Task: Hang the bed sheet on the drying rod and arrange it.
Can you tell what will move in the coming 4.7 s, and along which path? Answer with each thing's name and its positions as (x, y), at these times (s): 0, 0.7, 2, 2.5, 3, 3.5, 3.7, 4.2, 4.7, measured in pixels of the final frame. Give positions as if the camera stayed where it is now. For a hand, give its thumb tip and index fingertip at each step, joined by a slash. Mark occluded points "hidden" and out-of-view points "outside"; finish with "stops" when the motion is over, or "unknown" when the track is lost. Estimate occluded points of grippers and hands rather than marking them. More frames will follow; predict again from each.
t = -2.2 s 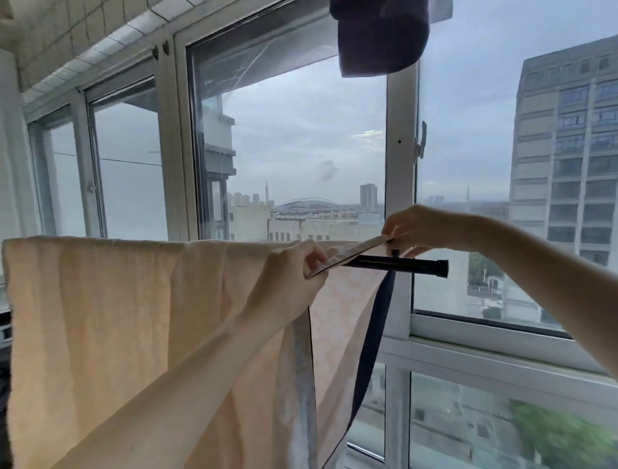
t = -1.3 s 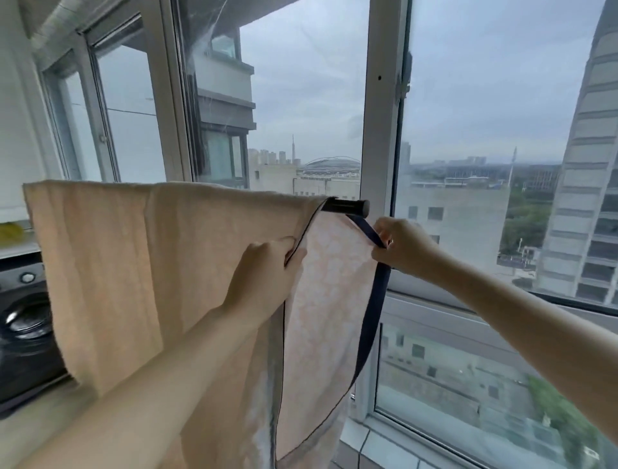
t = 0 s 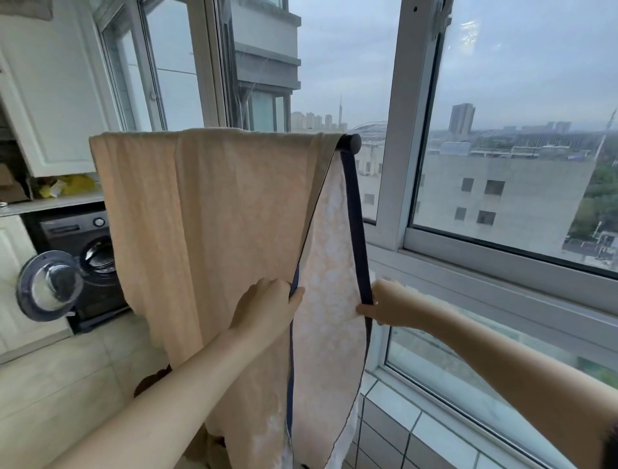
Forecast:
peach bed sheet with navy trim: (222, 266) (220, 263) (179, 195) (196, 190) (189, 186) (176, 185) (174, 184) (184, 190) (191, 196)
left hand: (303, 283)/(281, 309) (339, 286)/(315, 309) (194, 134)/(204, 120) (199, 126)/(210, 127) (182, 134)/(194, 129) (176, 136)/(181, 129) (172, 135)/(175, 132) (190, 130)/(198, 129) (209, 137)/(210, 133)
right hand: (358, 305)/(367, 311) (345, 250)/(356, 273) (219, 126)/(229, 128) (267, 121)/(270, 123) (214, 131)/(227, 128) (197, 126)/(196, 128) (211, 118)/(206, 119) (264, 114)/(261, 117) (284, 133)/(282, 131)

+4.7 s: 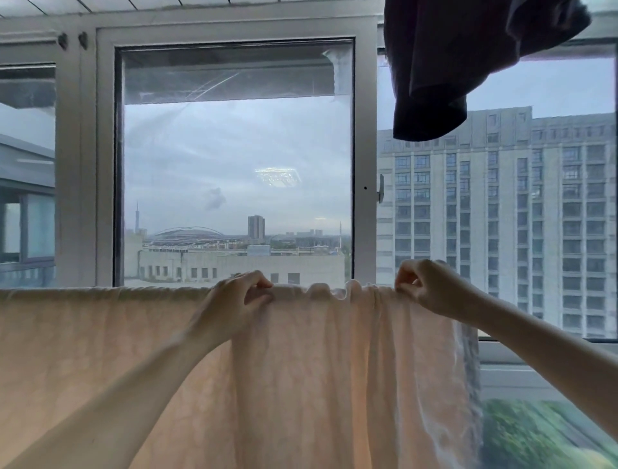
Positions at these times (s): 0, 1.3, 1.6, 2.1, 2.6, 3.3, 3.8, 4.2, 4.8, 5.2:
peach bed sheet with navy trim: (256, 382) (167, 371) (92, 364) (67, 366) outside outside outside outside outside outside
left hand: (272, 296)/(273, 291) (132, 296)/(142, 286) (87, 292)/(103, 288) (31, 286)/(42, 290) outside outside outside outside outside outside
right hand: (399, 289)/(394, 288) (203, 291)/(211, 278) (126, 289)/(153, 286) (163, 277)/(181, 301) (41, 307)/(63, 285) outside outside outside outside outside

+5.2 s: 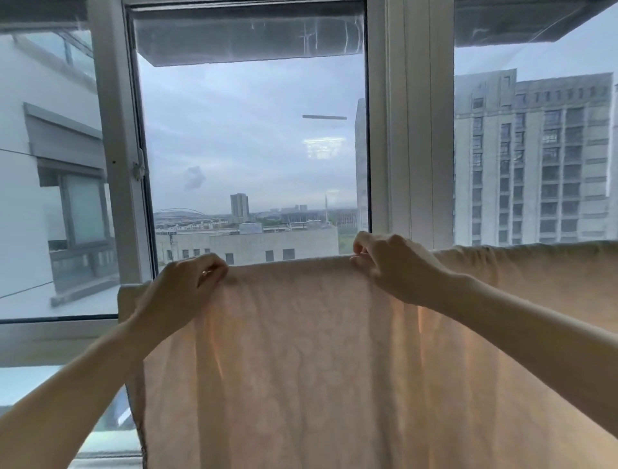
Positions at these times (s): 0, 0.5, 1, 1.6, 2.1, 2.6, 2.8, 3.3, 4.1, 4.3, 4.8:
peach bed sheet with navy trim: (372, 363) (334, 362) (299, 356) (280, 360) (284, 363) (270, 360) (249, 364) (181, 379) (259, 373) (279, 367) (282, 355)
left hand: (224, 269)/(229, 269) (164, 280)/(172, 284) (130, 279)/(137, 299) (82, 275)/(81, 289) (117, 296)/(117, 292) (126, 296)/(134, 285) (74, 297)/(83, 296) outside (125, 325)/(138, 318) (144, 314)/(140, 323) (136, 270)/(137, 276)
right hand: (351, 254)/(356, 253) (307, 264)/(320, 266) (246, 260)/(256, 268) (225, 275)/(235, 270) (221, 280)/(231, 272) (211, 270)/(214, 273) (188, 255)/(197, 259) (117, 262)/(125, 263) (186, 284)/(192, 279) (227, 279)/(237, 278) (276, 245)/(281, 246)

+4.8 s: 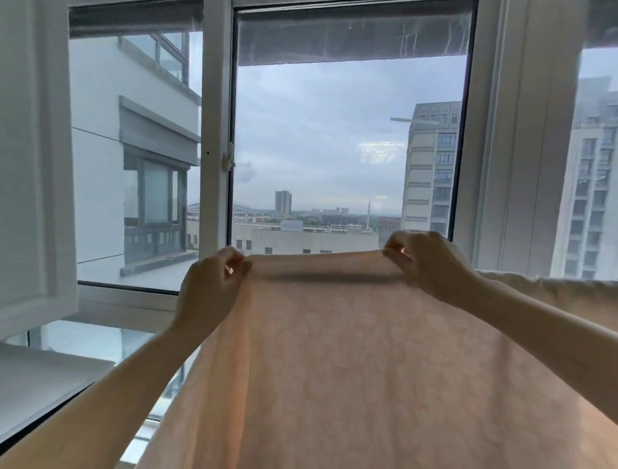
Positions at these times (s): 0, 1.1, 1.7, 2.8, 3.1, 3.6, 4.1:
peach bed sheet with navy trim: (386, 367) (574, 403) (578, 353) outside outside outside outside
left hand: (248, 258)/(248, 264) (440, 274)/(438, 280) (439, 218)/(436, 222) outside outside outside outside
right hand: (383, 251)/(385, 253) (614, 300)/(599, 284) outside outside outside outside outside

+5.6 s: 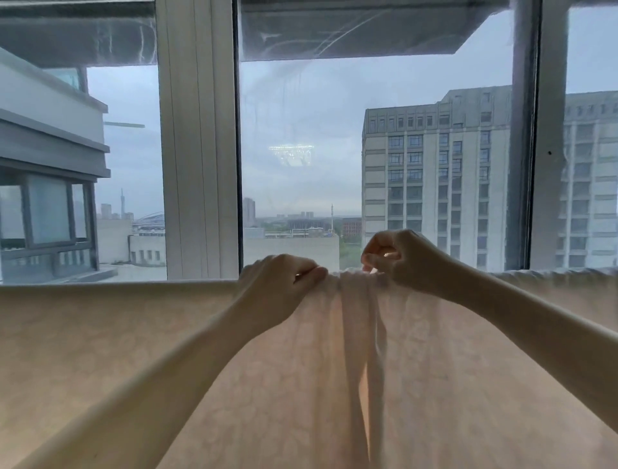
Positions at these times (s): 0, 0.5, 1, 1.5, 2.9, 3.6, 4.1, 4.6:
peach bed sheet with navy trim: (309, 377) (386, 381) (426, 378) (478, 374) outside outside outside outside
left hand: (327, 262)/(317, 277) (326, 263)/(304, 289) (380, 267)/(348, 294) (504, 281)/(480, 264) outside outside outside outside
right hand: (363, 260)/(360, 259) (428, 241)/(429, 246) (508, 246)/(509, 246) (544, 258)/(547, 259) outside outside outside outside

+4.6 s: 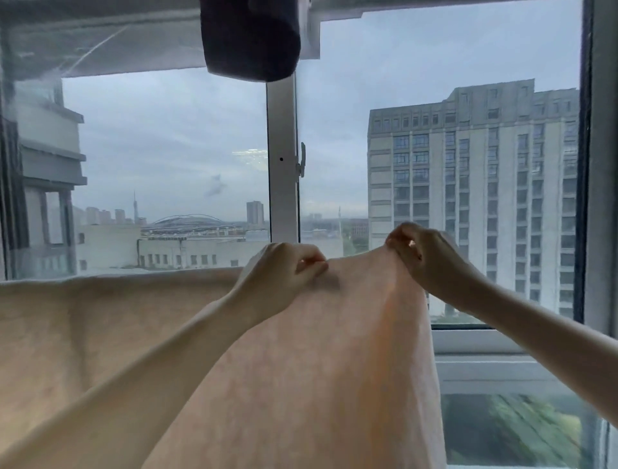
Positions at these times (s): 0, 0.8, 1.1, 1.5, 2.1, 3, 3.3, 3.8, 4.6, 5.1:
peach bed sheet with navy trim: (246, 372) (190, 438) (134, 456) (159, 431) (163, 413) (139, 422) (141, 405) (97, 386) outside outside
left hand: (327, 264)/(326, 272) (256, 280)/(259, 278) (224, 303)/(216, 286) (236, 284)/(234, 283) (229, 272)/(232, 274) (194, 290)/(188, 280) (206, 257)/(208, 256) (100, 268)/(106, 278) outside outside
right hand: (389, 241)/(383, 243) (346, 326)/(345, 320) (322, 297)/(338, 313) (344, 260)/(358, 281) (332, 270)/(335, 284) (283, 242)/(283, 250) (291, 240)/(299, 246) (195, 272)/(198, 274) (8, 271)/(26, 275) outside

